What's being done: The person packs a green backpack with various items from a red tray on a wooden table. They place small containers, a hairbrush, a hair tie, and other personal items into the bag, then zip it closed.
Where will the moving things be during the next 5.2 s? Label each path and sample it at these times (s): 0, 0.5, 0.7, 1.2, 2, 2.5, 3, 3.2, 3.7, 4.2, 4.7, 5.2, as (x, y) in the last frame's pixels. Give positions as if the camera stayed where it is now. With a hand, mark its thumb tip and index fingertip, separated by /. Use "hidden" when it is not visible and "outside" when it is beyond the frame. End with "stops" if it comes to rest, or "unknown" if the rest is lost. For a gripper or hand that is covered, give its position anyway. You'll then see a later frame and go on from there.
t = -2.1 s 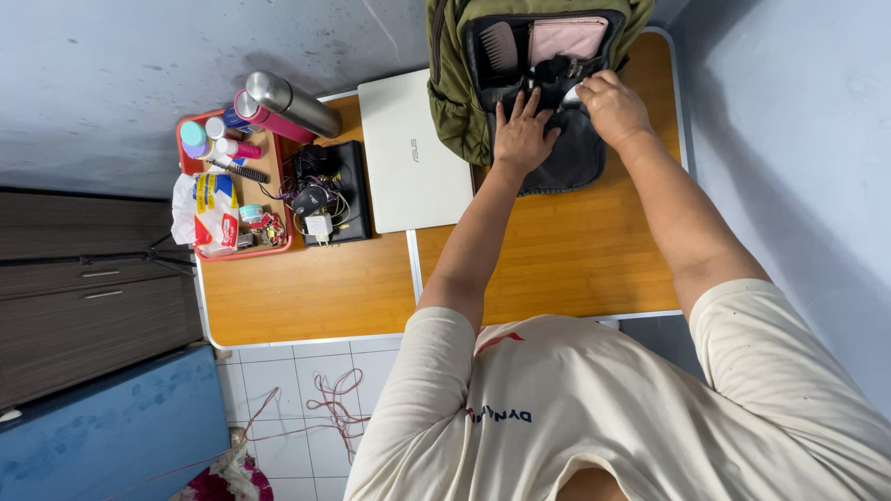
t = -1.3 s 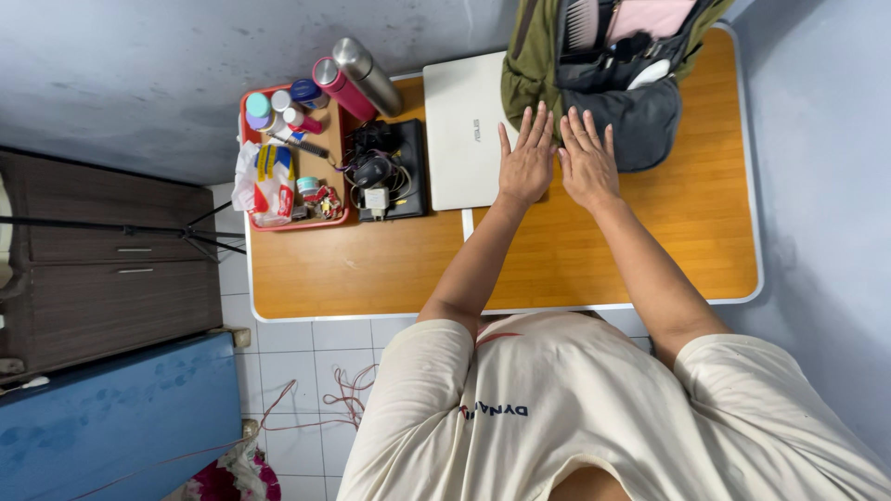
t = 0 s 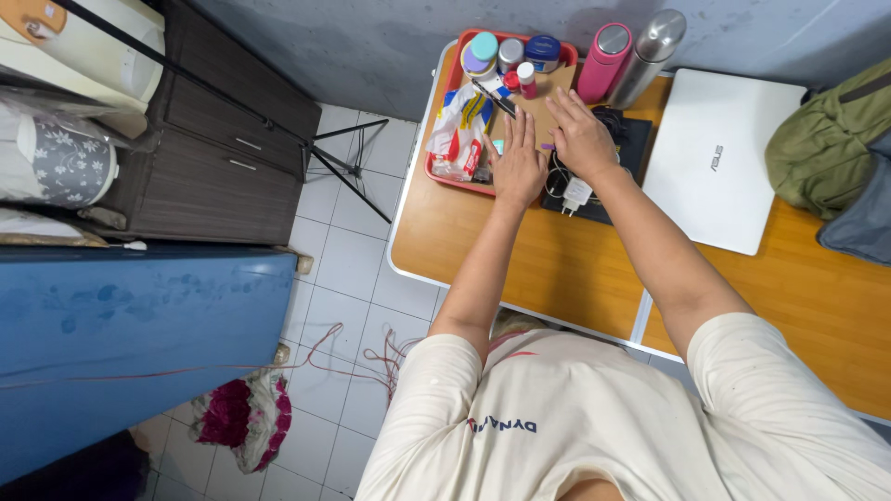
pink bottle with white cap: (528, 79) (541, 74) (542, 74) (555, 84) outside outside outside outside outside outside outside outside
left hand: (538, 153)/(525, 113) (525, 149)/(513, 107) (528, 150)/(513, 108) (542, 138)/(530, 94) (887, 176)/outside outside outside outside outside outside outside outside
right hand: (552, 132)/(548, 99) (538, 92)/(527, 60) (541, 89)/(527, 72) (560, 93)/(553, 77) outside outside outside outside outside outside outside outside

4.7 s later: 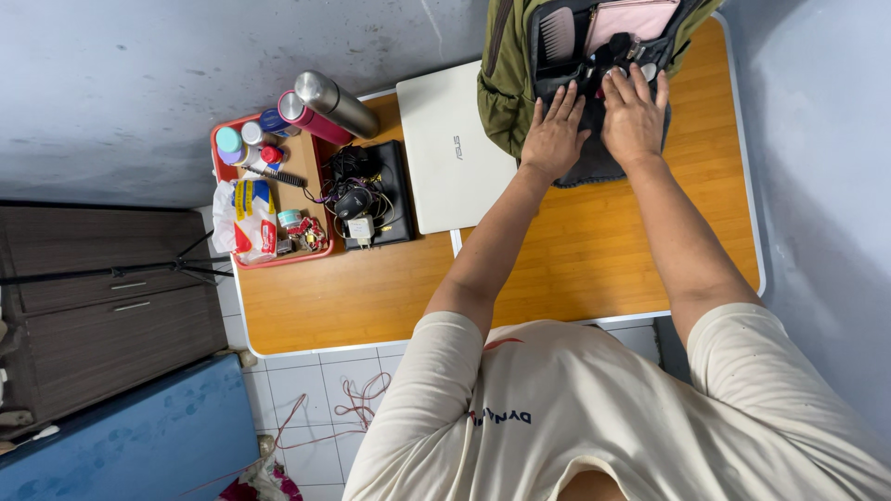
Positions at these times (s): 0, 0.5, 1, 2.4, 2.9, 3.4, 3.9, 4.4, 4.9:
small red-capped bottle: (271, 153) (271, 153) (271, 153) (273, 167) (281, 172) (282, 173) (403, 164) (580, 108) (589, 85)
left hand: (588, 132)/(580, 96) (519, 153)/(514, 113) (352, 200)/(330, 170) (252, 223)/(231, 193) (250, 224)/(231, 198) (272, 210)/(240, 182) (384, 189)/(371, 157) (543, 145)/(535, 108) (570, 110)/(568, 89)
right hand: (610, 103)/(609, 82) (531, 155)/(535, 116) (355, 205)/(345, 173) (258, 185)/(241, 174) (261, 185)/(249, 173) (250, 194)/(245, 180) (375, 187)/(374, 166) (564, 123)/(573, 98) (582, 96)/(592, 74)

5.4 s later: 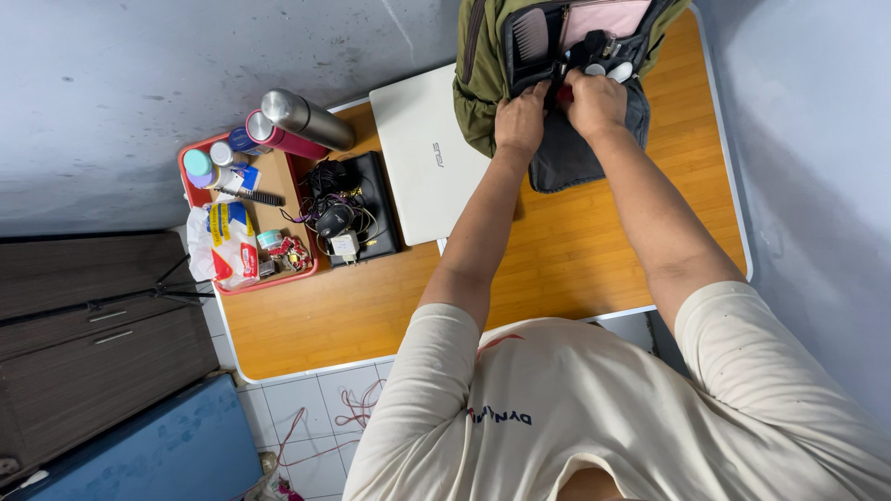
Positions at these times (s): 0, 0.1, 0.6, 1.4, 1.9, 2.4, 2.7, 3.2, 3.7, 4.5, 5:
small jar with teal lid: (270, 241) (270, 241) (270, 241) (270, 241) (270, 241) (270, 241) (265, 251) (257, 266) (227, 269) (366, 198) (552, 140)
left hand: (540, 110)/(545, 80) (540, 110)/(546, 79) (540, 112)/(549, 83) (527, 132)/(536, 102) (452, 188)/(440, 147) (280, 264)/(251, 234) (238, 290)/(211, 271) (245, 298)/(223, 279) (222, 289)/(201, 278) (369, 223)/(344, 195) (553, 166)/(537, 128)
right hand: (567, 100)/(568, 84) (566, 99)/(569, 88) (565, 100)/(570, 91) (550, 118)/(550, 96) (456, 184)/(458, 143) (282, 261)/(265, 234) (243, 288)/(229, 274) (253, 280)/(237, 263) (218, 286)/(209, 273) (361, 242)/(359, 206) (556, 147)/(557, 126)

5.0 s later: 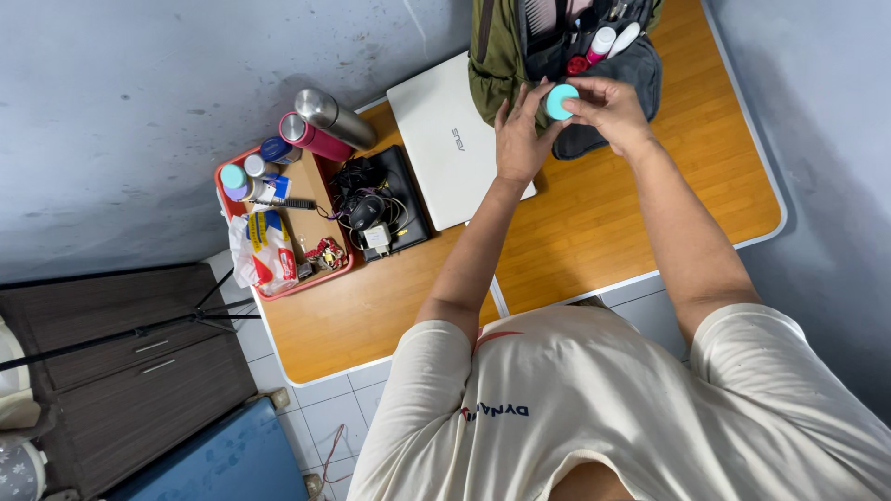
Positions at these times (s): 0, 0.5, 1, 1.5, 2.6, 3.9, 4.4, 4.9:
small jar with teal lid: (562, 102) (560, 68) (550, 80) (547, 89) hidden hidden hidden hidden
left hand: (568, 122)/(550, 85) (541, 84)/(539, 72) (538, 90)/(533, 94) (541, 96)/(540, 94) (540, 95)/(540, 90) (428, 188)/(413, 148) (312, 260)/(285, 230) (275, 304)/(263, 288)
right hand: (569, 103)/(568, 85) (571, 71)/(565, 49) (562, 79)/(552, 59) (560, 84)/(551, 68) (551, 93)/(548, 92) (433, 179)/(425, 144) (310, 251)/(296, 224) (283, 302)/(275, 295)

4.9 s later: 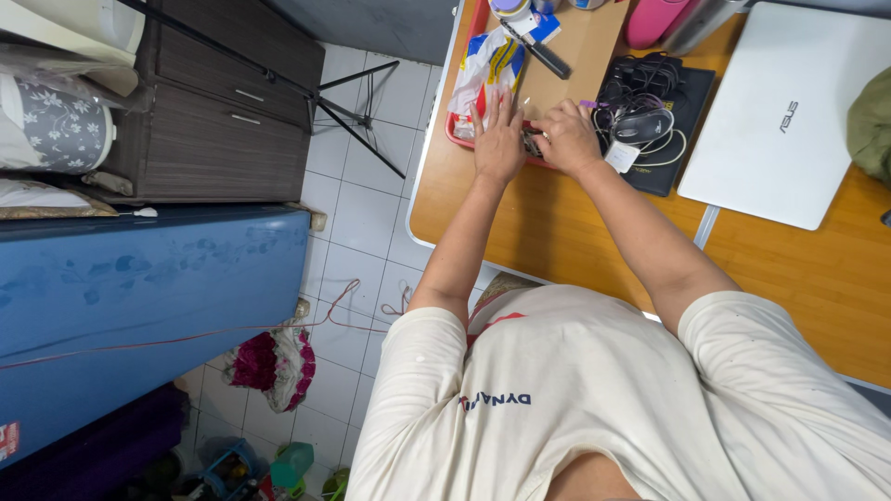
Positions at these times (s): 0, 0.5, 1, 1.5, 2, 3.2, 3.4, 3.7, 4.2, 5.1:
small dark bottle: (515, 131) (514, 141) (540, 122) (743, 109) outside hidden hidden hidden outside hidden
left hand: (521, 136)/(520, 110) (499, 151)/(501, 124) (528, 126)/(524, 115) (733, 98)/(713, 91) outside outside outside outside outside (536, 129)/(531, 104)
right hand: (536, 140)/(533, 127) (517, 151)/(519, 133) (538, 130)/(541, 115) (748, 117)/(762, 93) outside outside outside outside outside (552, 138)/(547, 127)

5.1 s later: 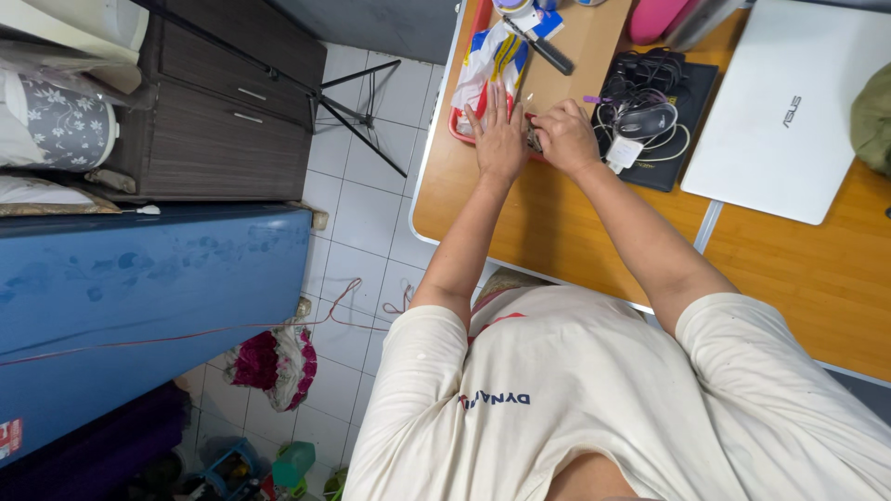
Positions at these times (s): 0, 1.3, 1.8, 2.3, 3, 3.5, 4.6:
metal nail clipper with orange trim: hidden (527, 120) (645, 91) outside outside outside outside
left hand: (523, 124)/(518, 100) (504, 135)/(498, 102) (632, 104)/(647, 77) outside outside outside outside
right hand: (538, 133)/(534, 122) (536, 131)/(543, 124) (643, 102)/(654, 88) outside outside outside outside

